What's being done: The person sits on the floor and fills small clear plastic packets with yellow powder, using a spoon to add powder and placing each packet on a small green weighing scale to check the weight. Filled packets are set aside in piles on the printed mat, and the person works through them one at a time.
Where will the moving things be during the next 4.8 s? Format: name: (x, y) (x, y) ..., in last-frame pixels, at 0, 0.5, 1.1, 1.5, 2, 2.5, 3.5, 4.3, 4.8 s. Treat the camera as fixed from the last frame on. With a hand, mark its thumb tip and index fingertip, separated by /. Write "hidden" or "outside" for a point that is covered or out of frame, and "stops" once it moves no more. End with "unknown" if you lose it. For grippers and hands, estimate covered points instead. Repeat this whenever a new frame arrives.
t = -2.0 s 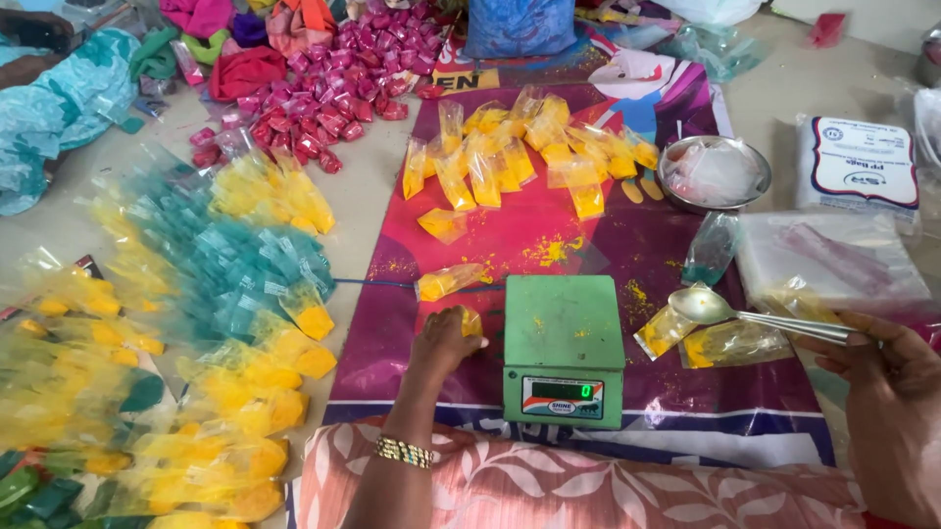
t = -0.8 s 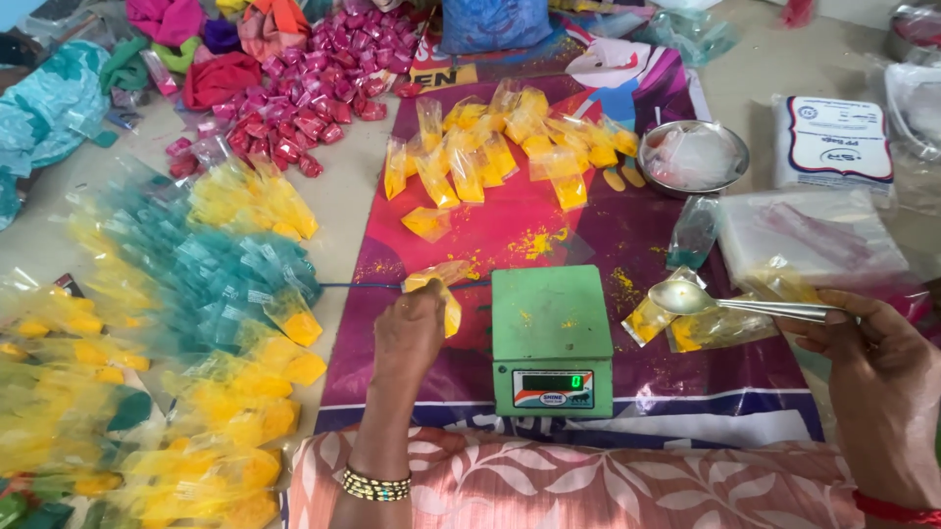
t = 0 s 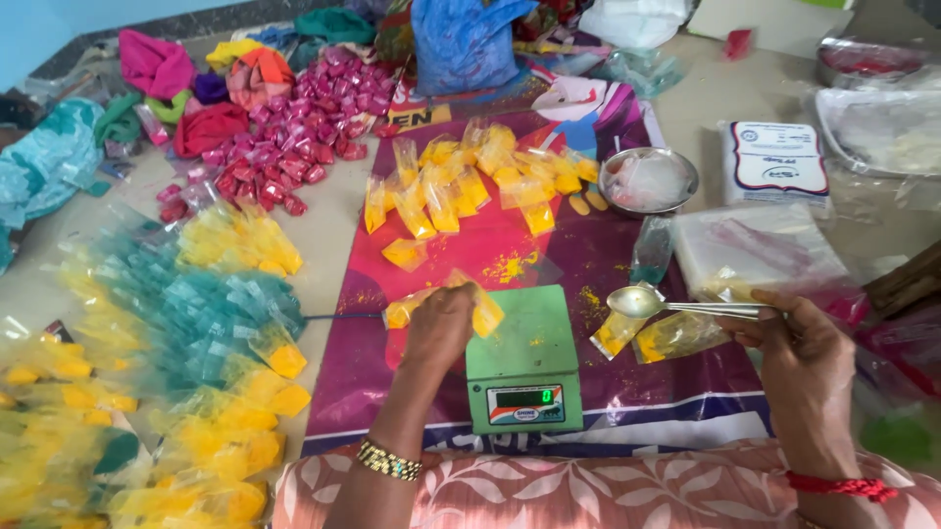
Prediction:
steel spoon: (682, 306) (683, 306) (665, 294) (667, 297) (682, 306) (681, 313) (675, 314) (683, 299) (718, 276)
clear packet of yellow powder: (479, 307) (511, 315) (494, 303) stops
clear packet of yellow powder: (407, 309) (407, 309) (407, 309) (398, 297) (397, 302) (406, 308) (423, 318) (420, 359) (611, 356)
left hand: (469, 303)/(468, 299) (516, 300)/(507, 284) (418, 288)/(416, 271) (437, 295)/(438, 286) (385, 296)/(382, 306) (401, 312)/(403, 312) (409, 329)/(414, 308) (408, 354)/(415, 334) (586, 349)/(607, 321)
right hand: (761, 313)/(750, 295) (768, 314)/(755, 295) (742, 295)/(729, 281) (749, 292)/(737, 283) (764, 301)/(751, 294) (758, 313)/(748, 300) (751, 315)/(741, 296) (762, 303)/(747, 285) (804, 290)/(796, 275)

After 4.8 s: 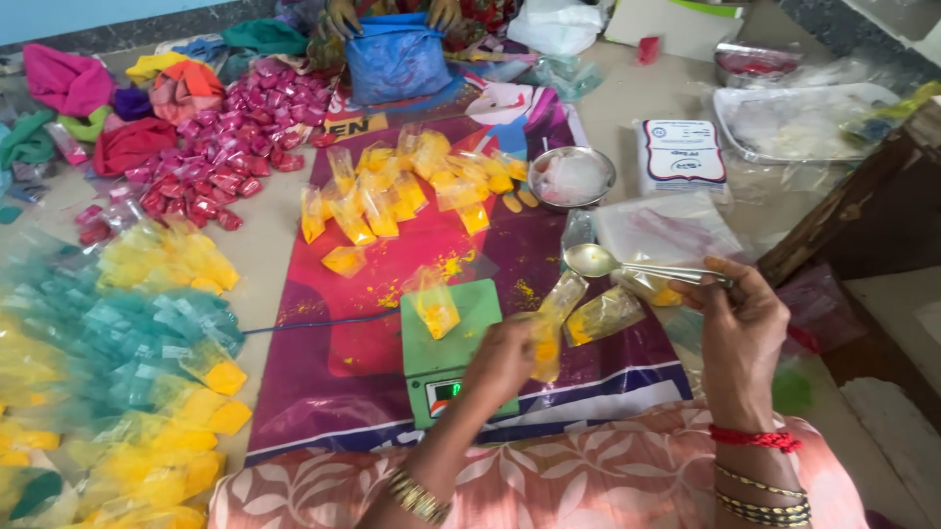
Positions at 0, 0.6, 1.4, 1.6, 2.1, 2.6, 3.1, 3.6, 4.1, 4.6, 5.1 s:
steel spoon: (635, 267) (627, 300) (570, 338) (569, 343) (603, 341) (584, 308) (479, 259) (426, 301) (591, 305) (575, 334) (584, 343)
clear packet of yellow powder: (544, 350) (562, 349) (562, 355) (561, 358) (560, 353) (539, 355) stops
left hand: (525, 346)/(543, 317) (543, 351)/(550, 329) (556, 387)/(541, 353) (559, 387)/(542, 352) (558, 392)/(542, 353) (422, 341)/(417, 318) (449, 343)/(408, 307) (449, 346)/(411, 306) (441, 347)/(408, 311) (425, 353)/(411, 334) (425, 353)/(410, 333)
right hand: (706, 275)/(700, 262) (648, 298)/(643, 279) (568, 344)/(570, 327) (575, 341)/(571, 328) (648, 341)/(638, 331) (658, 323)/(652, 313) (536, 248)/(527, 241) (474, 310)/(431, 293) (650, 295)/(635, 277) (582, 343)/(573, 325) (605, 337)/(599, 328)

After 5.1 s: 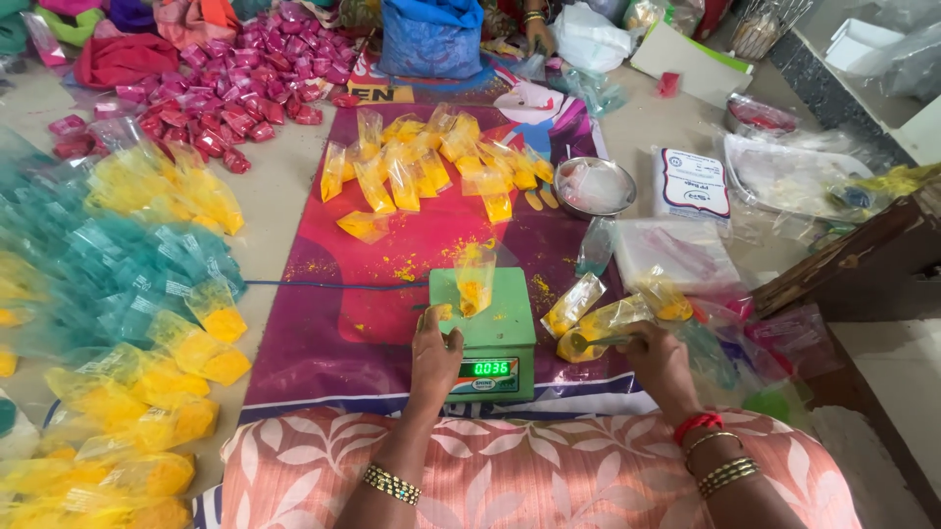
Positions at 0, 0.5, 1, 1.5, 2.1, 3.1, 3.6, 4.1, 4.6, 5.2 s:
steel spoon: (609, 341) (628, 337) (551, 258) (507, 268) (630, 296) (593, 336) (607, 336) (616, 337) (647, 344) (583, 267)
right hand: (631, 337)/(625, 328) (691, 348)/(680, 340) (625, 273)/(615, 264) (548, 280)/(520, 261) (693, 306)/(684, 291) (602, 338)/(602, 325) (616, 342)/(608, 331) (641, 334)/(633, 327) (688, 349)/(682, 339) (649, 287)/(642, 277)

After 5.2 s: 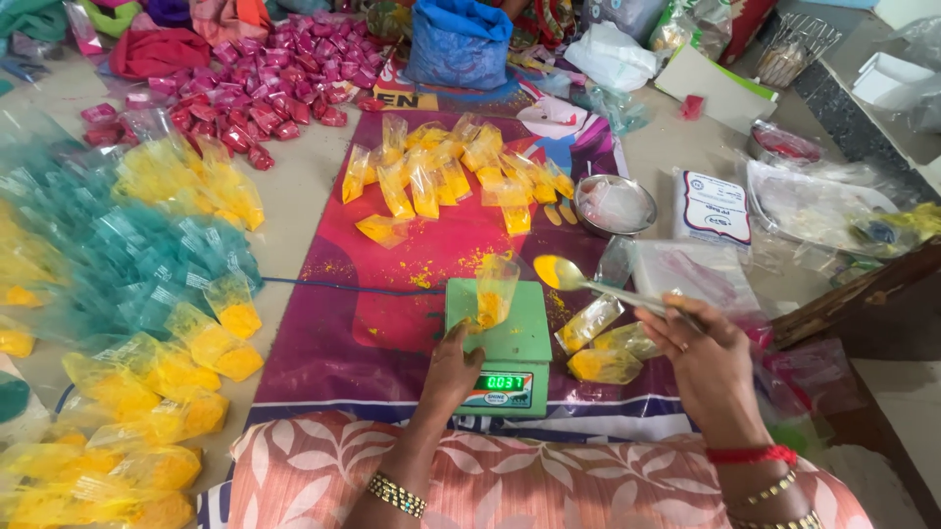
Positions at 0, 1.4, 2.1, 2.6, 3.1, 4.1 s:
steel spoon: (610, 291) (658, 337) (668, 345) (670, 348) (655, 350) (664, 346)
clear packet of yellow powder: (494, 297) (494, 297) (511, 300) (434, 299) (246, 377) (199, 342)
left hand: (481, 348)/(472, 326) (476, 345)/(468, 324) (513, 274)/(495, 257) (418, 283)/(409, 281) (239, 374)/(232, 378) (237, 381)/(229, 364)
right hand: (677, 316)/(670, 305) (729, 353)/(722, 338) (723, 352)/(715, 340) (724, 352)/(717, 345) (711, 346)/(703, 346) (717, 350)/(708, 340)

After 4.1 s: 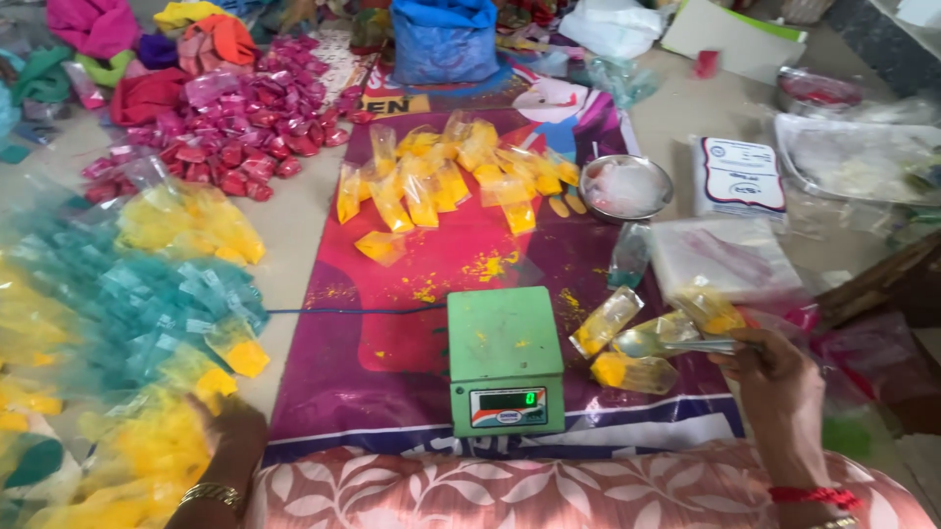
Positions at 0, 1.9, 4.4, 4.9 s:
bunch of yellow powder packets: (456, 172) (442, 162) (407, 258) (409, 266)
left hand: (251, 417)/(244, 400) (400, 403)/(385, 401) unknown
right hand: (740, 346)/(730, 335) (514, 157)/(541, 129) (381, 274)/(373, 244) (432, 234)/(449, 208)

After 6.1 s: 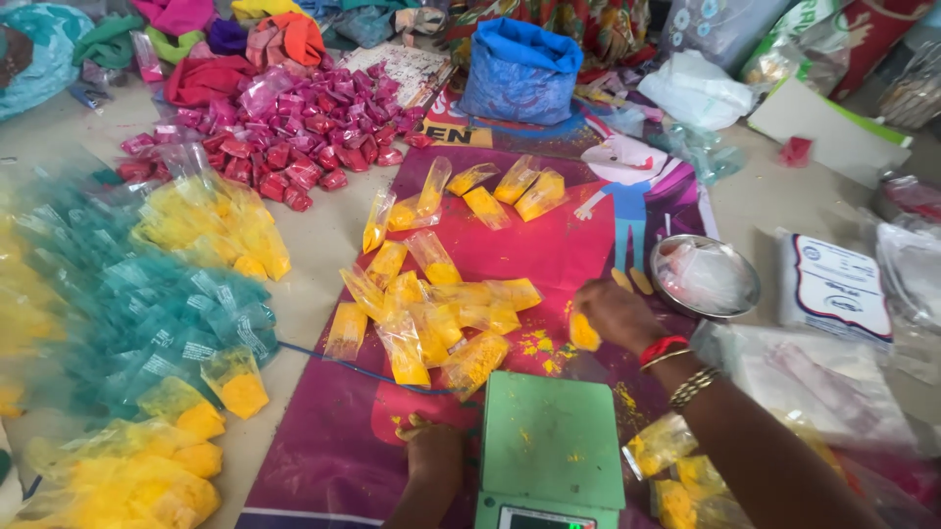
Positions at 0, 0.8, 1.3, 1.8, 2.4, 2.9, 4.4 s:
clear packet of yellow powder: (584, 328) hidden hidden hidden hidden hidden outside
left hand: (444, 443)/(435, 429) (477, 495)/(500, 476) outside outside outside outside/(516, 522) (435, 491)/(466, 478)
right hand: (585, 308)/(580, 310) (556, 477)/(551, 455) outside outside outside outside/(502, 501) (560, 449)/(547, 382)

